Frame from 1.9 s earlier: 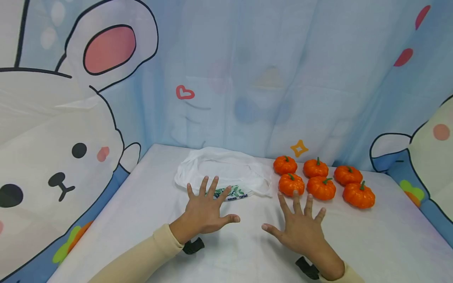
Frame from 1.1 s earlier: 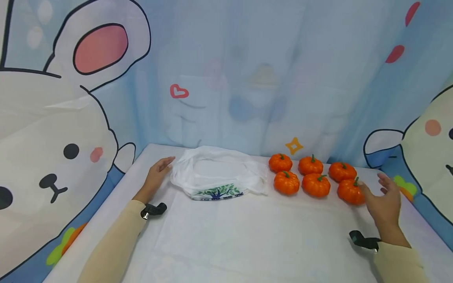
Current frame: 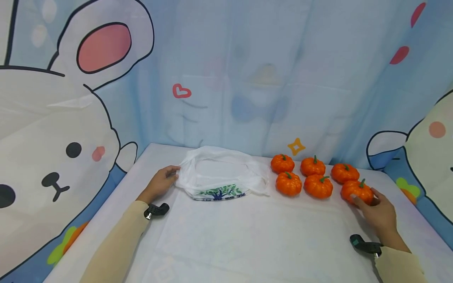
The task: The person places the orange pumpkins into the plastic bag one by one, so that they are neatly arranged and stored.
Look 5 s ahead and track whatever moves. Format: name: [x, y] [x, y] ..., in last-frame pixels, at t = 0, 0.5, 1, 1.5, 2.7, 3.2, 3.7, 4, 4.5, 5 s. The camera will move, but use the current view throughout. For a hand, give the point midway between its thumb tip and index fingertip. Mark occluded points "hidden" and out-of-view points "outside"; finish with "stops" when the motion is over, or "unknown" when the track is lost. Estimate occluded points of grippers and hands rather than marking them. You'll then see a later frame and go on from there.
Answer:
small orange pumpkin: [357, 193] [314, 170] [216, 163] [204, 162] stops
small orange pumpkin: [318, 186] [318, 186] [318, 186] [318, 186] [318, 186] [316, 186] [327, 176] [290, 164] [231, 159] [228, 160]
right hand: [374, 190] [327, 169] [233, 161] [220, 160] [345, 174] [332, 182] [339, 173] [304, 162] [247, 157] [244, 157]

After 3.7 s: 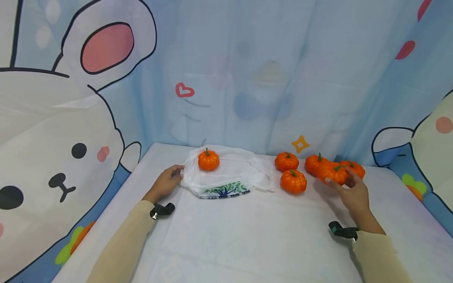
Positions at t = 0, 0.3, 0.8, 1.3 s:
small orange pumpkin: [333, 174] [295, 162] [235, 158] [232, 159]
right hand: [344, 171] [308, 160] [251, 156] [247, 156]

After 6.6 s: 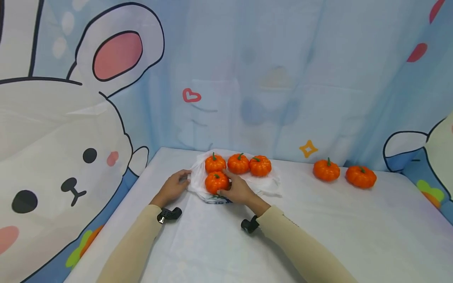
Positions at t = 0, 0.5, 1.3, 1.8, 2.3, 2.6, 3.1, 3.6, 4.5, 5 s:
small orange pumpkin: [326, 171] [326, 171] [326, 170] [325, 169] [323, 169] [295, 163] [242, 181] [239, 183] stops
right hand: [234, 178] [267, 178] [341, 166] [341, 169] [337, 166] [310, 164] [259, 179] [255, 181] [346, 170] [375, 175]

